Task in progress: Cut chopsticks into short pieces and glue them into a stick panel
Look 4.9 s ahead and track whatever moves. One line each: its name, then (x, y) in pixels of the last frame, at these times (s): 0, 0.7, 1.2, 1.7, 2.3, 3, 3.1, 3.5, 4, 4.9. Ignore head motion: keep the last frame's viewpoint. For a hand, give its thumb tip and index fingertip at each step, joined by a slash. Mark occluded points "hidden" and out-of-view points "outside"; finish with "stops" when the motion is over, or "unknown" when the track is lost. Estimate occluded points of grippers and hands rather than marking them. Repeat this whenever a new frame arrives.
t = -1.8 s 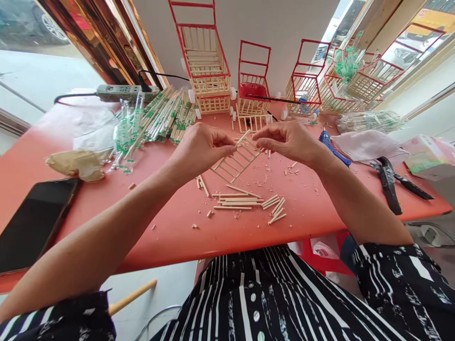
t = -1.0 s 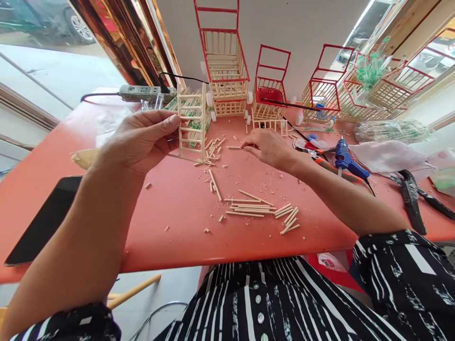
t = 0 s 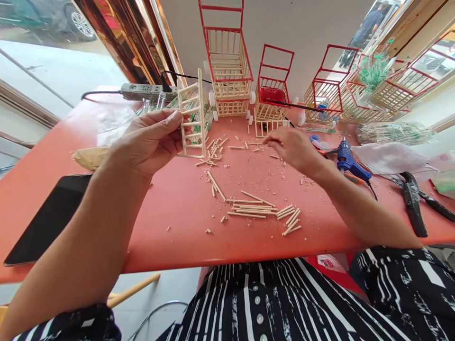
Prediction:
ladder-like wooden stick panel: (192, 121) (225, 160) (242, 187) (243, 192) (243, 193) (243, 191) (243, 191) (242, 183) (245, 174) (259, 162)
short chopstick piece: hidden (287, 160) (273, 161) (263, 171) (263, 173) (262, 171) (262, 171) (260, 165) (266, 156) (280, 148)
left hand: (189, 117)/(183, 115) (225, 153)/(219, 150) (244, 180)/(240, 180) (246, 183)/(243, 185) (245, 183)/(243, 185) (244, 182)/(243, 184) (244, 181)/(243, 184) (240, 175)/(238, 178) (246, 164)/(244, 166) (262, 153)/(258, 157)
right hand: (268, 143)/(261, 147) (292, 162)/(293, 166) (272, 167)/(277, 169) (265, 178)/(270, 178) (265, 179)/(269, 179) (263, 178)/(266, 178) (262, 177)/(266, 178) (261, 166)/(265, 173) (268, 156)/(270, 162) (280, 154)/(282, 154)

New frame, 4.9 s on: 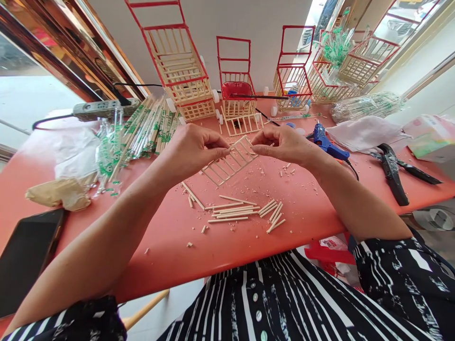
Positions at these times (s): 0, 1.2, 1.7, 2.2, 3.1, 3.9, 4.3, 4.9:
left hand: (230, 152)/(228, 156) (233, 155)/(237, 153) (232, 154)/(236, 152) (230, 154)/(235, 153) (238, 152)/(240, 151) (236, 153)/(239, 154) (236, 154)/(240, 155) (238, 155)/(242, 155)
right hand: (250, 150)/(254, 149) (250, 150)/(254, 153) (251, 149)/(253, 153) (248, 151)/(251, 155) (244, 153)/(248, 157) (241, 153)/(248, 158) stops

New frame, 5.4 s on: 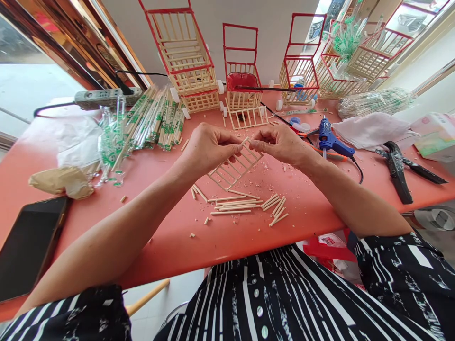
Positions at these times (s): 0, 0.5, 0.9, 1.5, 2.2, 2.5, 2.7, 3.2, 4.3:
ladder-like wooden stick panel: (234, 164) (234, 164) (234, 164) (231, 162) (231, 164) (232, 164) (232, 164) (230, 155) (209, 121)
left hand: (243, 148)/(245, 148) (242, 147)/(245, 148) (242, 148)/(245, 148) (240, 146)/(242, 148) (242, 148)/(246, 144) (241, 149)/(245, 144) (243, 148)/(246, 144) (233, 135)/(237, 128) (211, 102)/(216, 87)
right hand: (244, 145)/(255, 150) (244, 144)/(256, 151) (243, 145)/(256, 151) (242, 143)/(252, 150) (244, 147)/(253, 150) (244, 148)/(253, 151) (244, 144)/(253, 151) (245, 148)/(245, 150) (265, 119)/(253, 96)

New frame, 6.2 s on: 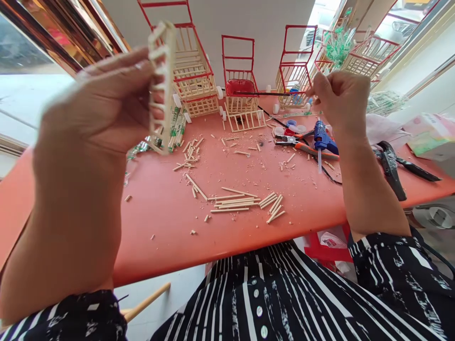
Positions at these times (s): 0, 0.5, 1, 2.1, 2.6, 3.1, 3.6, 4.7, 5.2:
ladder-like wooden stick panel: (162, 88) (201, 112) (127, 57) (203, 118) (248, 144) (255, 161) (259, 163) (265, 167) (263, 166)
left hand: (150, 73)/(153, 50) (199, 95)/(201, 80) (120, 45)/(126, 30) (198, 93)/(200, 80) (251, 125)/(247, 120) (259, 141)/(255, 140) (265, 141)/(257, 144) (263, 150)/(253, 154) (260, 149)/(254, 149)
right hand: (312, 75)/(306, 93) (266, 108)/(270, 129) (247, 147)/(246, 149) (236, 118)/(240, 132) (291, 97)/(272, 116) (265, 128)/(266, 137) (259, 136)/(263, 143) (254, 141)/(261, 148) (255, 141)/(261, 148)

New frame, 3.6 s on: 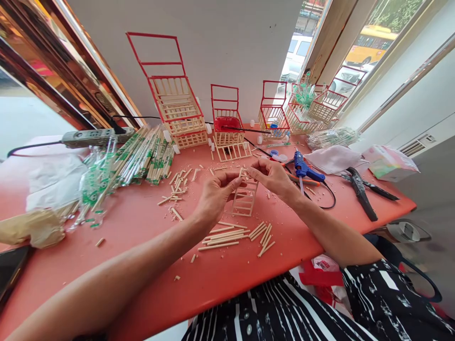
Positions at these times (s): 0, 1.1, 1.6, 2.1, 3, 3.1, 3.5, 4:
left hand: (250, 176)/(243, 176) (249, 185)/(239, 186) (246, 183)/(240, 181) (247, 183)/(241, 183) (240, 177)/(235, 179) stops
right hand: (244, 169)/(249, 174) (239, 175)/(247, 179) (241, 175)/(247, 179) (244, 175)/(248, 178) (250, 171)/(249, 164) (253, 168)/(252, 164) (248, 176)/(254, 176) (247, 172)/(257, 176)

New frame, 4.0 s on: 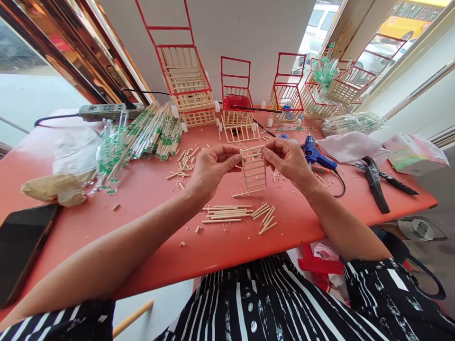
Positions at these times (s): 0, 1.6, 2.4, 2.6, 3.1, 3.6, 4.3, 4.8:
ladder-like wooden stick panel: (254, 170) (233, 168) (214, 164) (216, 166) (215, 167) (214, 167) (214, 167) (212, 164)
blue hot glue gun: (315, 153) hidden (272, 153) (270, 156) (267, 157) (267, 157) (268, 157) (272, 155)
left hand: (248, 155)/(241, 155) (244, 154)/(236, 152) (218, 149)/(220, 150) (221, 152)/(222, 152) (220, 152)/(222, 151) (220, 151)/(222, 153) (219, 152)/(223, 152) (218, 150)/(222, 149)

